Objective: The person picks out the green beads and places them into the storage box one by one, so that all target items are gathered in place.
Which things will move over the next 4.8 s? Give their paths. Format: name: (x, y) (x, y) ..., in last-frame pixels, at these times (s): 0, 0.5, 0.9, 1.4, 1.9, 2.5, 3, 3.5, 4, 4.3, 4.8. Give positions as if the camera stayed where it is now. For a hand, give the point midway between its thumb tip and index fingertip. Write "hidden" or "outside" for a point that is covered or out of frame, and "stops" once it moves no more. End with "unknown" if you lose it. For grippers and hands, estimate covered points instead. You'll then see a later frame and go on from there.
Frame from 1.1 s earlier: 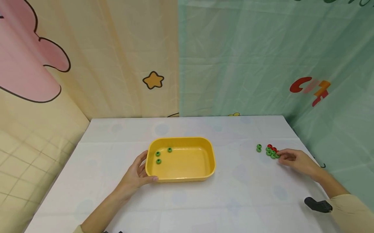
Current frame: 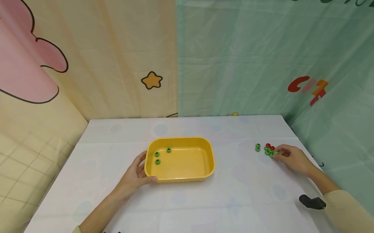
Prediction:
green bead: (276, 153) (266, 147) (255, 143) (239, 142) (223, 139) (202, 135) (185, 136) (173, 151) stops
right hand: (274, 155) (264, 149) (252, 146) (237, 145) (221, 141) (199, 138) (182, 138) (174, 140) (187, 138) (193, 138) (207, 139)

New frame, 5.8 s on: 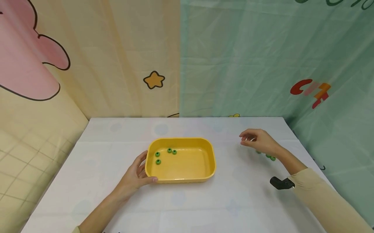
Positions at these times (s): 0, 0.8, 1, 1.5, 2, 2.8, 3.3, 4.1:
green bead: (273, 159) (273, 159) (273, 159) (273, 159) (273, 158) (269, 153) (257, 147) (233, 139)
right hand: (240, 140) (263, 149) (269, 152) (274, 158) (273, 159) (269, 157) (257, 150) (233, 142)

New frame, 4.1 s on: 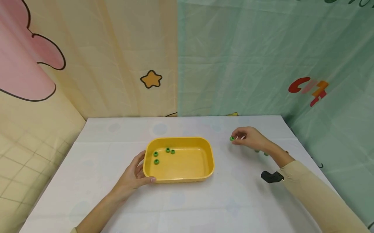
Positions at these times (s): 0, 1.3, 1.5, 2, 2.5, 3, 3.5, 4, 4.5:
green bead: (231, 138) (202, 135) (198, 134) (186, 136) (176, 140) (201, 176) stops
right hand: (232, 141) (201, 138) (196, 137) (185, 138) (175, 142) (174, 142) (184, 139) (198, 137) (214, 136)

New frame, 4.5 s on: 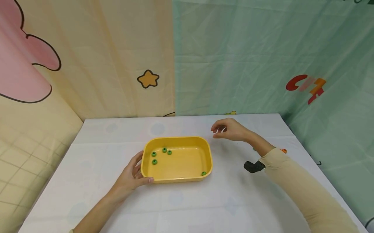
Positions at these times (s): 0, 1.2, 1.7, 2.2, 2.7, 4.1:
green bead: (264, 151) (264, 151) (264, 151) (265, 151) (264, 152) (248, 141)
right hand: (211, 135) (252, 143) (265, 152) (265, 154) (264, 154) (246, 144)

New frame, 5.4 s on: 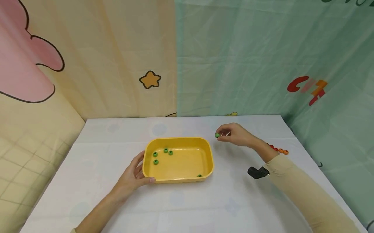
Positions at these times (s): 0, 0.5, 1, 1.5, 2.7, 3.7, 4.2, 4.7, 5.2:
green bead: (217, 135) (203, 135) (191, 135) (181, 137) (172, 172) stops
right hand: (216, 138) (201, 138) (189, 138) (179, 140) (190, 138) (215, 137) (226, 136) (241, 136) (258, 141)

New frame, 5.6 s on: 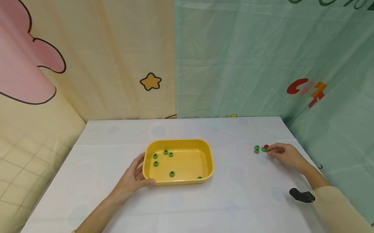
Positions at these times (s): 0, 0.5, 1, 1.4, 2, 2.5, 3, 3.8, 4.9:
green bead: (268, 150) (269, 150) (269, 150) (266, 147) (253, 142) (244, 140) (237, 139) (221, 138) (191, 139)
right hand: (267, 152) (268, 152) (268, 152) (264, 148) (252, 144) (243, 142) (235, 141) (220, 141) (190, 142)

